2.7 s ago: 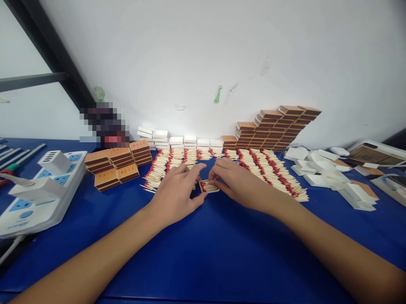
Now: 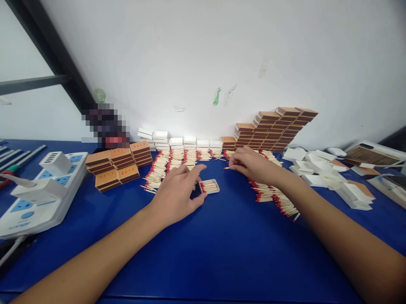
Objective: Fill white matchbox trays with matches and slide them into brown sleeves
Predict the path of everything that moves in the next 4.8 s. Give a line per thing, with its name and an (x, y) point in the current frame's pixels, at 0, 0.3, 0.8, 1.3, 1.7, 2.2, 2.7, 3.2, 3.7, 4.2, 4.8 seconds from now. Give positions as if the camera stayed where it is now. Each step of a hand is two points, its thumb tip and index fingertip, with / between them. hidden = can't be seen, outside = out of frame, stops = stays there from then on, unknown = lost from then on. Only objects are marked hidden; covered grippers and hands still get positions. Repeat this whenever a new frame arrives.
small bunch of red-tipped matches: (228, 168) (222, 168) (207, 184) hidden hidden hidden hidden hidden hidden hidden hidden
small bunch of red-tipped matches: hidden hidden hidden (218, 157) (219, 160) (210, 174) (208, 182) hidden hidden hidden hidden
small bunch of red-tipped matches: hidden hidden hidden hidden hidden hidden hidden (233, 162) (226, 165) (223, 166) (218, 169)
right hand: (230, 165)/(233, 169) (224, 167)/(228, 172) (215, 184)/(214, 189) (222, 160)/(217, 160) (221, 159)/(222, 162) (213, 170)/(217, 176) (212, 178)/(213, 183) (237, 159)/(237, 162) (227, 161)/(228, 166) (225, 163)/(228, 168) (219, 165)/(223, 172)

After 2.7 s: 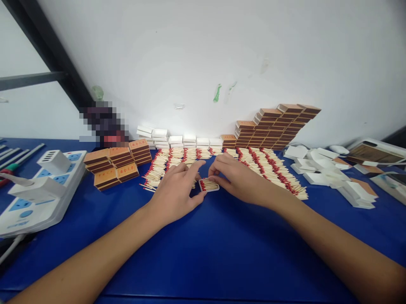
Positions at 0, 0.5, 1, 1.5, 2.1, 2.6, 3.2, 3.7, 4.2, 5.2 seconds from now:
small bunch of red-tipped matches: hidden (234, 160) (227, 164) (223, 165) (218, 167) (210, 179) (208, 182) hidden hidden hidden
small bunch of red-tipped matches: hidden hidden hidden hidden hidden hidden hidden hidden (228, 160) (222, 170)
right hand: (212, 176)/(213, 182) (237, 158)/(238, 161) (227, 159)/(229, 164) (225, 161)/(228, 166) (220, 164)/(223, 171) (221, 175)/(218, 182) (219, 179)/(216, 186) (226, 159)/(224, 160) (231, 159)/(233, 162) (226, 167)/(229, 171)

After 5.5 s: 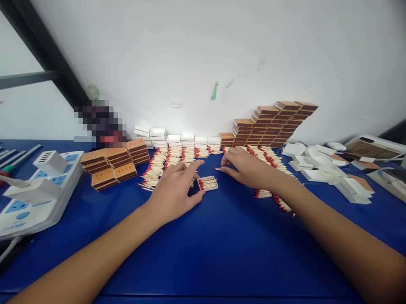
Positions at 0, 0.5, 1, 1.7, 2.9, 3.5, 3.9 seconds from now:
small bunch of red-tipped matches: (218, 169) (208, 178) (207, 180) (207, 180) hidden hidden hidden
right hand: (222, 167)/(226, 170) (215, 174)/(218, 179) (213, 175)/(214, 180) (215, 176)/(215, 179) (212, 177)/(212, 180) (231, 144)/(231, 148) (241, 127)/(240, 123)

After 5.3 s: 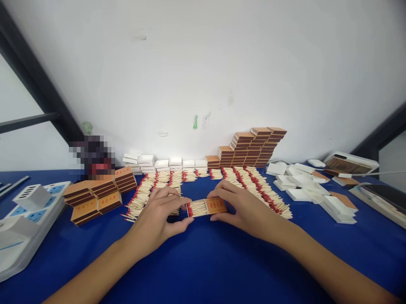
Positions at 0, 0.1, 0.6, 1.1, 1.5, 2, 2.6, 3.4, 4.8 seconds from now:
brown matchbox sleeve: (216, 205) (216, 205) (211, 213) (199, 218) (200, 213) (195, 208) (105, 195) (73, 211) (77, 207)
left hand: (189, 217)/(193, 203) (189, 216)/(192, 202) (192, 221)/(196, 205) (200, 231)/(196, 205) (195, 223)/(195, 207) (187, 214)/(187, 201) (117, 196)/(116, 190) (93, 207)/(80, 213) (111, 208)/(115, 197)
right hand: (214, 217)/(208, 203) (213, 217)/(208, 203) (207, 225)/(202, 207) (202, 221)/(196, 191) (200, 223)/(195, 192) (204, 216)/(197, 198) (208, 211)/(200, 210) (208, 215)/(201, 218) (209, 218)/(202, 224)

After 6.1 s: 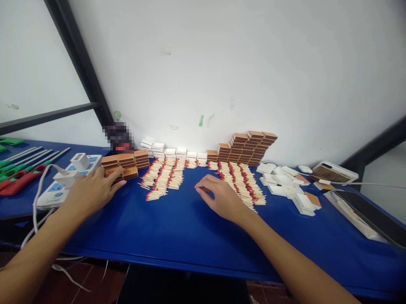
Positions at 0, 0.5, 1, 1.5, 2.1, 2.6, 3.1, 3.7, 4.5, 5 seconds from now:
left hand: (124, 179)/(122, 171) (128, 180)/(126, 168) (165, 172)/(162, 159) (167, 170)/(160, 156) (172, 162)/(164, 148) (171, 159)/(161, 145) (170, 161)/(159, 144) (169, 161)/(160, 145) unknown

